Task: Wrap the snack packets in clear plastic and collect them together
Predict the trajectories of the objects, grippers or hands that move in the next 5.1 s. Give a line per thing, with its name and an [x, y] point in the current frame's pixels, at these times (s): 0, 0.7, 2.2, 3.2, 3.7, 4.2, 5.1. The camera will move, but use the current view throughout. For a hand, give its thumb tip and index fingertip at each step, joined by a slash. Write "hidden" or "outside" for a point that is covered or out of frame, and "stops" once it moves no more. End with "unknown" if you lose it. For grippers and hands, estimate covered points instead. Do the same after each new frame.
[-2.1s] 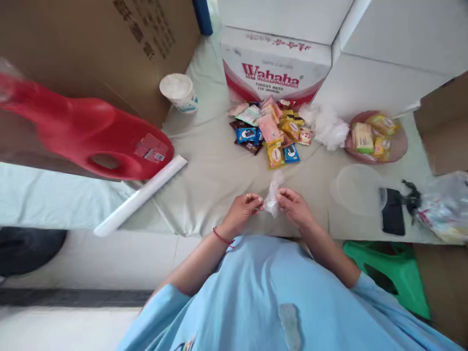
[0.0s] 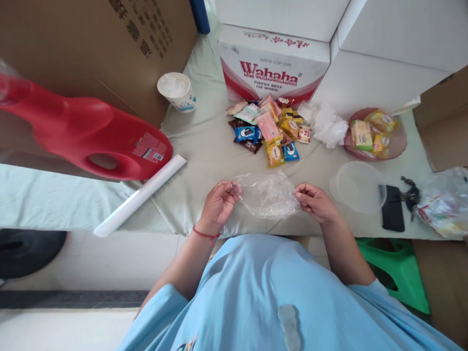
clear plastic wrap sheet: [268, 195] [273, 193] [261, 205] [256, 204] [256, 204] [253, 204] [255, 182]
yellow snack packet: [274, 153] [274, 153] [274, 153] [258, 182] [260, 189] stops
left hand: [233, 186]/[228, 186] [255, 195]/[250, 199] [231, 195]/[235, 192] [242, 202]/[243, 182] [241, 201]/[240, 179] [220, 206]/[231, 195] [222, 176]/[219, 173]
right hand: [295, 194]/[297, 194] [295, 194]/[297, 196] [296, 179]/[296, 181] [271, 187]/[268, 185] [264, 194]/[263, 191] [278, 236]/[276, 221] [285, 182]/[286, 184]

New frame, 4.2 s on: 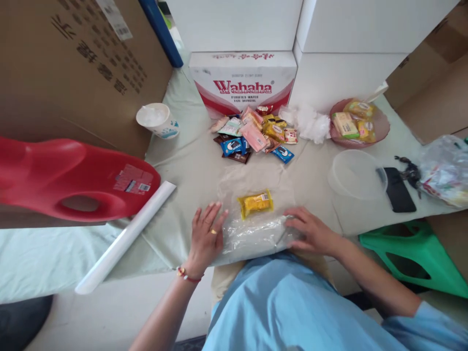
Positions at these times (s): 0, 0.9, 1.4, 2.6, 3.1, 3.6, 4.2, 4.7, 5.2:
clear plastic wrap sheet: [254, 216] [253, 193] [246, 188] [249, 202] [255, 198] [265, 193] [246, 190] [296, 156] [351, 121]
yellow snack packet: [256, 203] [256, 203] [259, 198] [256, 201] [253, 199] [257, 194] [245, 191] [295, 156] [351, 122]
left hand: [219, 227]/[229, 212] [216, 194]/[213, 192] [254, 216]/[265, 207] [221, 208]/[223, 214] [242, 202]/[238, 206] [260, 210]/[266, 194] [250, 214]/[258, 202] [218, 232]/[222, 228] [222, 232]/[226, 227]
right hand: [288, 246]/[282, 229] [283, 186]/[284, 188] [256, 176]/[251, 164] [263, 212]/[250, 204] [261, 212]/[251, 207] [281, 195]/[280, 187] [246, 194]/[249, 191] [303, 158]/[299, 146] [365, 109]/[359, 112]

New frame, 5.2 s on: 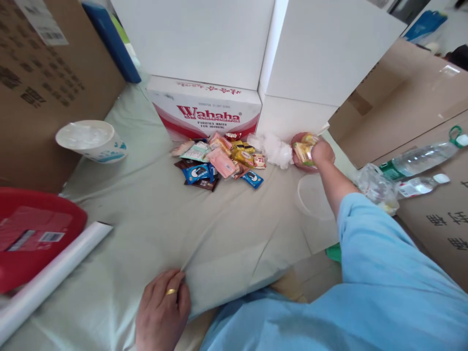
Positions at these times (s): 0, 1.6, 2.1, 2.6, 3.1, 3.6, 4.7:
clear plastic bowl: [313, 197] [164, 253] [120, 270] [72, 288] stops
clear plastic wrap sheet: [256, 142] [256, 142] [256, 142] [258, 157] [261, 179] [246, 229] [245, 235]
left hand: [182, 282]/[188, 275] [168, 293]/[174, 288] unknown
right hand: [317, 141]/[313, 143] [237, 244]/[224, 241] [290, 165]/[287, 163] [256, 136]/[254, 136] [269, 169]/[266, 167] [262, 213]/[262, 216] [281, 218]/[283, 216]

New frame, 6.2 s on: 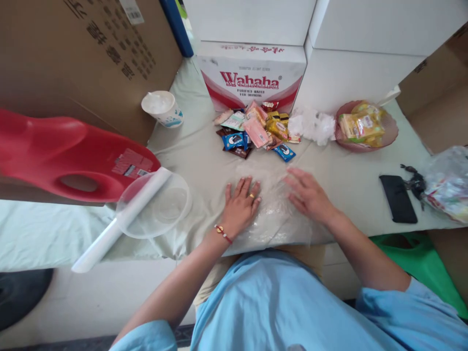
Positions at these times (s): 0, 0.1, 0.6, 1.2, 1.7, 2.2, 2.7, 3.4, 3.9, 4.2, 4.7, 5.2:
clear plastic wrap sheet: [274, 207] [269, 214] [269, 214] [269, 214] [269, 214] [269, 214] [269, 214] [269, 214] [269, 203] [267, 189] [259, 188] [254, 184]
yellow snack packet: [277, 128] [277, 128] [273, 126] [271, 148] [268, 198] [266, 201] [270, 198] stops
left hand: [257, 198]/[258, 183] [253, 198]/[254, 182] [251, 196]/[248, 179] [250, 196]/[249, 180] [250, 195]/[249, 180] [250, 195]/[248, 180] [250, 195]/[248, 180] [244, 195]/[241, 178] [230, 221]/[235, 221] [233, 182]/[233, 183] [262, 210]/[272, 203] [266, 204]/[273, 200]
right hand: [289, 194]/[282, 180] [286, 211]/[278, 201] [274, 129]/[272, 129] [272, 157]/[271, 147] [278, 207]/[271, 189] [274, 210]/[267, 199] [280, 191]/[279, 190] [274, 214]/[271, 197] [303, 232]/[296, 233] [307, 195]/[305, 198] [270, 171]/[275, 160] [268, 187]/[268, 189]

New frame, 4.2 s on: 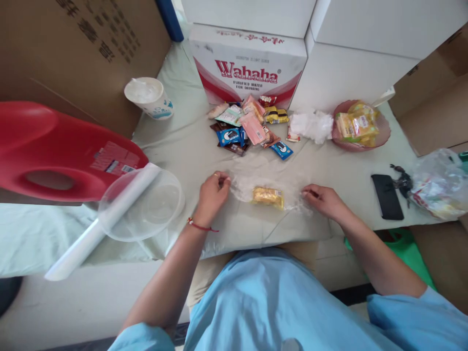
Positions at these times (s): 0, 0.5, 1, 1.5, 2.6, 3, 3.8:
clear plastic wrap sheet: [265, 187] [256, 186] [251, 182] [257, 198] [276, 199] [279, 203] [272, 200]
left hand: [228, 179]/[229, 180] [260, 209]/[270, 202] [263, 202]/[270, 198] [215, 183]/[218, 178] [268, 212]/[275, 195] [266, 211]/[274, 193] [268, 212]/[277, 196]
right hand: [304, 193]/[302, 196] [267, 168]/[272, 157] [266, 185]/[266, 187] [264, 209]/[251, 210] [288, 189]/[283, 188] [296, 213]/[292, 212] [285, 198]/[292, 201]

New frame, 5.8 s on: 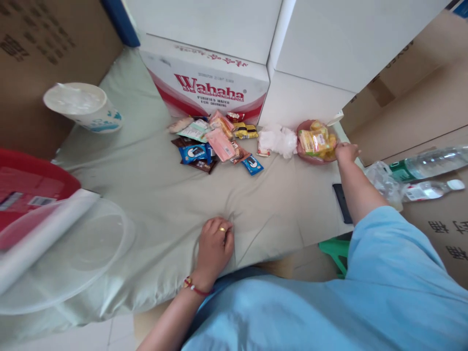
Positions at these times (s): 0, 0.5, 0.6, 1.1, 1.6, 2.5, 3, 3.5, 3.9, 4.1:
clear plastic wrap sheet: [285, 142] [285, 142] [285, 142] [282, 142] [244, 220] [246, 232] [238, 226] [231, 233] [235, 230] [240, 232]
crumpled plastic wrap wad: [271, 140] [271, 140] [271, 140] [276, 151] [275, 178] stops
left hand: [227, 230]/[234, 230] [228, 230]/[234, 230] [228, 231]/[234, 231] [224, 230]/[231, 229] [245, 231]/[241, 227] [244, 244]/[242, 237] [220, 234]/[216, 235] [223, 234]/[220, 237] [221, 234]/[218, 240] [231, 241]/[227, 243]
right hand: [343, 144]/[340, 145] [291, 131]/[287, 127] [278, 138]/[273, 133] [279, 140]/[282, 140] [248, 220]/[252, 220] [246, 229]/[251, 228] [257, 234]/[260, 229] [248, 241]/[252, 240] [259, 229]/[262, 230] [251, 233]/[255, 220]

